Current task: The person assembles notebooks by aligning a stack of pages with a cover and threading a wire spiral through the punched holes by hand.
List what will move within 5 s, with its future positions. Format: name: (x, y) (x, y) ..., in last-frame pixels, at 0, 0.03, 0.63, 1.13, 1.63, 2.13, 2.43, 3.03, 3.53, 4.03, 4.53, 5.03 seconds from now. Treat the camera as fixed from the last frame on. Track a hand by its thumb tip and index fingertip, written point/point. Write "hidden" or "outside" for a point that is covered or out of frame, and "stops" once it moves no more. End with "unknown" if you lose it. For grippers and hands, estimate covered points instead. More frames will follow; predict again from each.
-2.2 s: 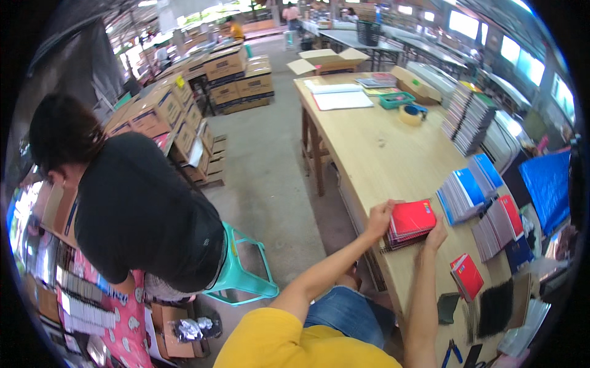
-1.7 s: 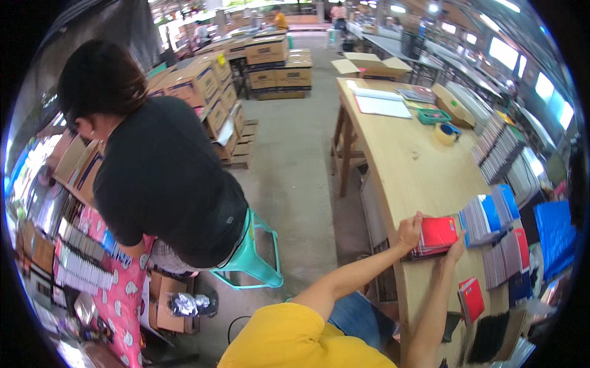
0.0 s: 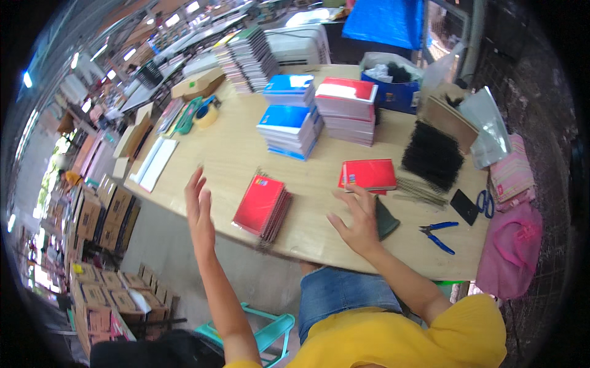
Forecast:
dark green rubber pad: (385, 221) (389, 221) (352, 225) (359, 213) (359, 213) (359, 213) (359, 213) (368, 199) (398, 224) (384, 222) (381, 232) (362, 223)
red notebook: (371, 174) (371, 174) (342, 168) (355, 231) (362, 235) (361, 236) (362, 236) (357, 240) (358, 242) (368, 242) (367, 243) (371, 245)
black wire spiral: hidden hidden hidden (405, 212) (402, 220) (399, 225) (399, 228) (404, 233) (406, 244) (405, 246) (388, 242) (380, 240)
left hand: (212, 193)/(209, 176) (210, 191)/(210, 173) (322, 163)/(314, 154) (330, 234)/(339, 221) (346, 233)/(346, 227) (344, 235)/(345, 231) (347, 236)/(346, 233) (364, 242)/(340, 233) (365, 243)/(341, 232) (374, 244)/(351, 232) (345, 237)/(341, 230) (348, 236)/(337, 221)
right hand: (323, 217)/(332, 190) (340, 223)/(346, 196) (359, 228)/(352, 211) (399, 217)/(394, 209) (395, 225)/(391, 219) (390, 229)/(389, 223) (387, 233)/(386, 224) (371, 217)/(367, 195) (397, 232)/(383, 231) (387, 237)/(379, 230) (385, 238)/(375, 233) (369, 230)/(360, 217)

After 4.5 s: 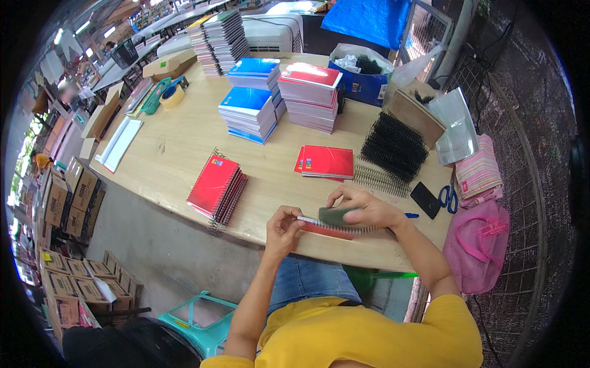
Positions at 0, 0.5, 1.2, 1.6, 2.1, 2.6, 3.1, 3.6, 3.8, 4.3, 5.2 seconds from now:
dark green rubber pad: (337, 216) (319, 206) (314, 209) stops
blue-handled pliers: (406, 218) (406, 218) (352, 199) (336, 194) (346, 182) (399, 219) (416, 219) stops
red notebook: (325, 229) (330, 231) (326, 234) (326, 238) (292, 211) (214, 182) stops
red notebook: (328, 162) (328, 162) (328, 162) (328, 162) (328, 162) (328, 162) (326, 161) (335, 245) (319, 221) (325, 224) (327, 223)
black wire spiral: (347, 229) (339, 227) (335, 223) (337, 226) (291, 189) (200, 173) stops
black wire spiral: hidden hidden hidden hidden hidden hidden (372, 179) (377, 176) (365, 199) (364, 215) (367, 214)
left hand: (303, 221)/(299, 214) (307, 220)/(295, 204) (306, 219)/(287, 191) (307, 220)/(288, 192) (258, 205)/(246, 186) (195, 198)/(188, 185) (308, 152)/(294, 146) (310, 228)/(307, 215) (292, 220)/(298, 207) (306, 223)/(306, 216) (306, 223)/(308, 216)
right hand: (343, 223)/(333, 218) (328, 215)/(319, 201) (343, 218)/(339, 195) (336, 208)/(322, 201) (347, 196)/(347, 176) (396, 226)/(403, 211) (372, 192)/(376, 185) (381, 182)/(380, 172) (366, 200)/(362, 193) (362, 218)/(356, 212) (362, 222)/(358, 214)

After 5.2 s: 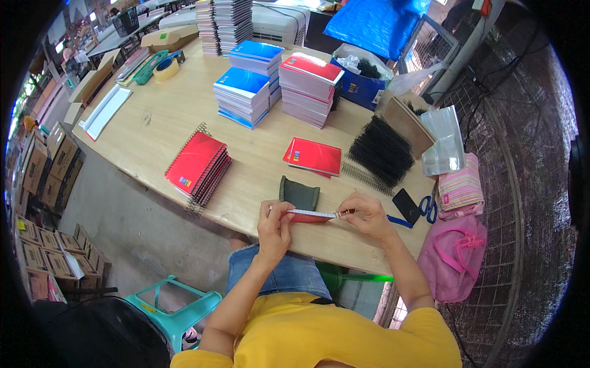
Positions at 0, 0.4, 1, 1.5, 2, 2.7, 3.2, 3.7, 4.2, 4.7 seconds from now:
dark green rubber pad: (299, 194) (299, 194) (299, 194) (334, 213) (343, 207) (317, 209) (310, 201) stops
blue-handled pliers: (396, 222) (396, 222) (396, 222) (396, 222) (396, 222) (396, 222) (396, 222) (387, 230) (325, 203) (324, 208)
red notebook: (308, 216) (308, 216) (306, 217) (306, 219) (313, 222) (313, 223) (310, 223) (306, 225) (307, 234) (304, 232)
black wire spiral: (349, 213) (346, 214) (340, 217) (351, 230) (349, 233) (320, 226) (319, 215) (318, 213) (319, 221) (316, 220)
left hand: (287, 214)/(290, 207) (287, 214)/(289, 209) (293, 218)/(291, 211) (312, 222)/(293, 205) (316, 226)/(298, 207) (292, 212)/(288, 202) (289, 210)/(280, 185) (289, 210)/(271, 176) stops
right hand: (343, 219)/(340, 211) (333, 220)/(334, 209) (319, 206)/(327, 194) (342, 224)/(329, 215) (342, 219)/(327, 214) (321, 215)/(316, 207) (329, 209)/(326, 188) (385, 239)/(394, 221) (329, 216)/(318, 190) (326, 217)/(326, 201)

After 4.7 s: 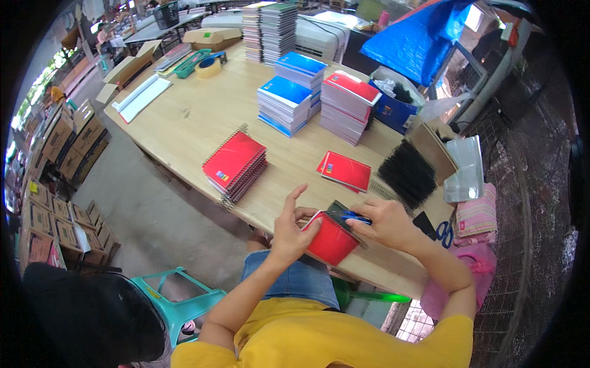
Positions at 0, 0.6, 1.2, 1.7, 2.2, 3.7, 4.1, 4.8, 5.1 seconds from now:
dark green rubber pad: (337, 211) (310, 249) (329, 268) (343, 281) (370, 136) (369, 146) stops
blue-handled pliers: (354, 217) (397, 226) stops
red notebook: (330, 239) (236, 169) (233, 158) stops
red notebook: (347, 171) (347, 171) (347, 171) (341, 169) (328, 162) (370, 183) (340, 208) (346, 219) (342, 214)
red notebook: hidden hidden hidden hidden (345, 177) (346, 163) (339, 164) stops
black wire spiral: (343, 229) (221, 194) (223, 144) stops
black wire spiral: hidden hidden hidden hidden hidden hidden hidden (390, 193) (383, 215)
left hand: (319, 219)/(304, 186) (263, 144)/(267, 145) (290, 292)/(293, 287) (328, 160)/(315, 150) (315, 159)/(304, 147) (331, 151)/(332, 150) (326, 204)/(326, 180) (335, 213)/(338, 206) (331, 209)/(332, 203)
right hand: (352, 228)/(354, 214) (397, 237)/(404, 221) (292, 289)/(292, 269) (341, 269)/(347, 254) (372, 137)/(378, 128) (377, 186)/(382, 179) (352, 211)/(364, 194) (390, 199)/(393, 193) (379, 215)/(377, 208)

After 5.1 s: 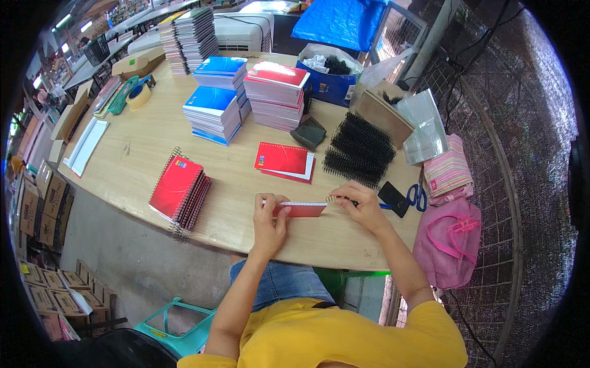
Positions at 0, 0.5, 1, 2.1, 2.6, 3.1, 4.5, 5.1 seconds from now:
dark green rubber pad: (309, 132) (309, 132) (309, 132) (324, 188) (320, 213) (318, 211) (297, 215) (297, 215)
blue-handled pliers: (384, 207) (384, 207) (384, 207) (384, 207) (384, 207) (384, 207) (322, 207) (311, 213)
red notebook: (300, 210) (296, 206) (297, 206) (293, 218) (299, 221) (305, 224) (302, 234) (299, 236)
black wire spiral: (343, 200) (341, 198) (335, 196) (342, 222) (338, 226) (332, 229) (314, 223) (311, 223)
left hand: (286, 208)/(285, 202) (283, 204)/(282, 198) (285, 205)/(283, 200) (293, 218)/(274, 207) (301, 221)/(283, 207) (301, 222)/(285, 209) (284, 218)/(267, 191) (279, 216)/(260, 192)
right hand: (339, 201)/(335, 194) (331, 204)/(329, 196) (321, 203)/(319, 191) (330, 192)/(316, 186) (326, 216)/(316, 208) (319, 213)/(311, 207) (332, 218)/(331, 192) (318, 219)/(312, 201)

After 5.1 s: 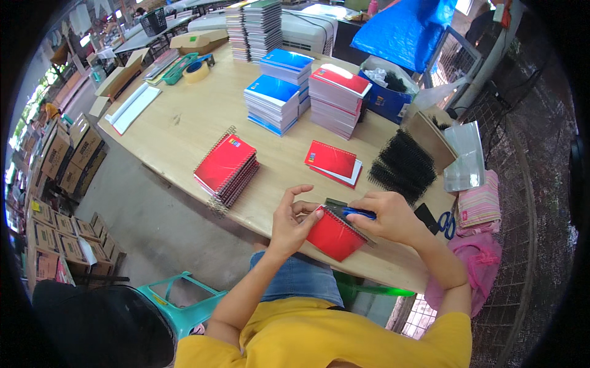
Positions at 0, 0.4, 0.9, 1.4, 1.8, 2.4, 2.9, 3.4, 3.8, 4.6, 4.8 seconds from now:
dark green rubber pad: (336, 207) (336, 207) (336, 207) (399, 234) (409, 224) (414, 220) stops
blue-handled pliers: (356, 213) (407, 210) (420, 238) stops
red notebook: (335, 235) (225, 156) (222, 161) stops
red notebook: (332, 161) (332, 161) (332, 161) (344, 163) (324, 151) (333, 211) (335, 212) (319, 207) stops
black wire spiral: (348, 224) (217, 135) (235, 171) stops
black wire spiral: hidden hidden hidden hidden hidden (389, 184) (383, 206) (366, 201) (362, 206) (353, 206) (353, 212)
left hand: (320, 211)/(307, 185) (199, 159)/(195, 145) (290, 157)/(277, 141) (336, 158)/(325, 143) (317, 150)/(307, 133) (318, 206)/(318, 197) (319, 206)/(319, 200) (304, 203)/(301, 197) stops
right hand: (356, 222)/(354, 204) (401, 215)/(406, 202) (360, 241)/(366, 213) (394, 249)/(404, 226) (400, 239)/(417, 221) (394, 176)/(395, 169) (378, 207)/(374, 199) (358, 205)/(355, 199) (353, 209)/(351, 204) (340, 210)/(342, 200) (343, 215)/(343, 196)

